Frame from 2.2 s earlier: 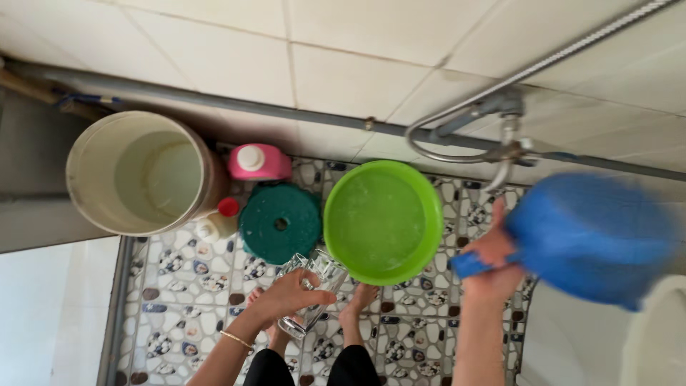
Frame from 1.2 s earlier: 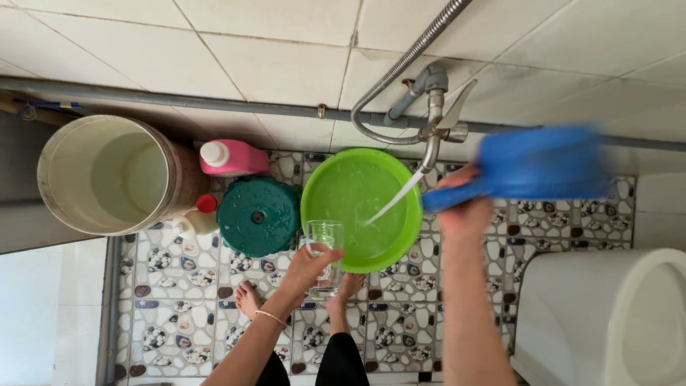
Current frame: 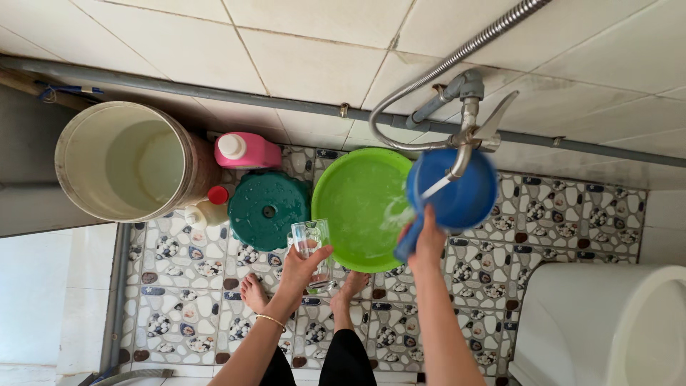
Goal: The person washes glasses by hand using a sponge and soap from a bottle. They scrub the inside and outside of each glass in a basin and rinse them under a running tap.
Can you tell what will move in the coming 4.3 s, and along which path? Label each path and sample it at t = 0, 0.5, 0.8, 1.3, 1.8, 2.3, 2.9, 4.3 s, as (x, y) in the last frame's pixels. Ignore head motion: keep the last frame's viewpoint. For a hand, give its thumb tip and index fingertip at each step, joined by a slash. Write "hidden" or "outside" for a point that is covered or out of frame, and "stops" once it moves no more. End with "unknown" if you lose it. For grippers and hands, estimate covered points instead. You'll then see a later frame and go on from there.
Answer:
blue plastic water dipper: (452, 189) (449, 212) (474, 222) (558, 250) (479, 261) (433, 206) (417, 179) (120, 195)
plain clear drinking glass: (313, 251) (359, 231) (369, 233) (419, 209) (430, 237) (363, 247) (330, 250) (445, 232)
patterned glass mug with handle: hidden (339, 220) (346, 215) (397, 184) (410, 194) (345, 214) (313, 223) (415, 196)
left hand: (329, 249)/(318, 246) (371, 243)/(350, 224) (383, 240)/(359, 215) (425, 230)/(404, 193) (430, 263)/(419, 215) (378, 267)/(360, 228) (341, 270)/(314, 234) (454, 265)/(447, 214)
right hand: (431, 208)/(419, 220) (449, 249)/(439, 263) (469, 263)/(482, 270) (499, 287)/(507, 294) (450, 283)/(444, 294) (416, 223)/(403, 225) (428, 190)/(412, 190) (288, 232)/(279, 235)

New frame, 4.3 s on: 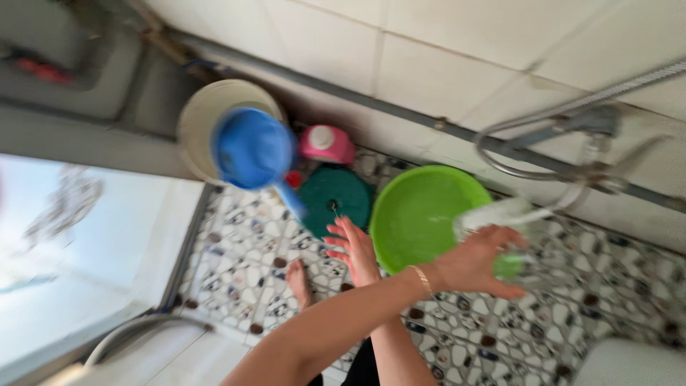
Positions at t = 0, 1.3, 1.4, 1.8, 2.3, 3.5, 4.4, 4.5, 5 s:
plain clear drinking glass: (514, 264) (442, 240) (447, 234) (477, 223) (486, 241) (493, 238) (471, 288) (472, 292) (443, 292)
patterned glass mug with handle: (489, 221) (550, 279) (537, 288) (534, 329) (621, 262) (599, 259) (506, 279) (506, 274) (481, 279)
left hand: (518, 298)/(519, 246) (457, 233)/(440, 226) (450, 218)/(446, 229) (481, 213)/(484, 230) (503, 265)/(484, 220) (502, 265)/(489, 216) (442, 299)/(480, 250) (445, 298)/(476, 251) (420, 323)/(453, 248)
right hand: (352, 227)/(340, 229) (514, 292)/(572, 265) (514, 306)/(566, 275) (518, 327)/(546, 307) (593, 312)/(628, 216) (578, 297)/(601, 217) (478, 290)/(534, 260) (477, 282)/(531, 256) (503, 266)/(479, 262)

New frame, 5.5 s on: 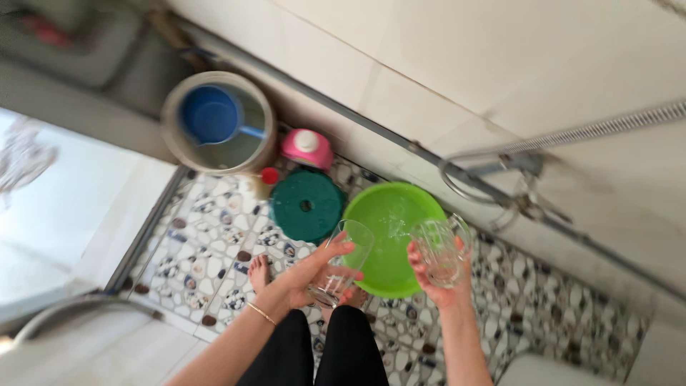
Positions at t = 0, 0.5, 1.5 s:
plain clear drinking glass: (341, 263) (175, 350) outside
patterned glass mug with handle: (438, 251) (369, 272) outside
left hand: (350, 252)/(345, 234) (141, 337)/(183, 325) outside
right hand: (458, 236)/(421, 237) (367, 255)/(369, 241) outside

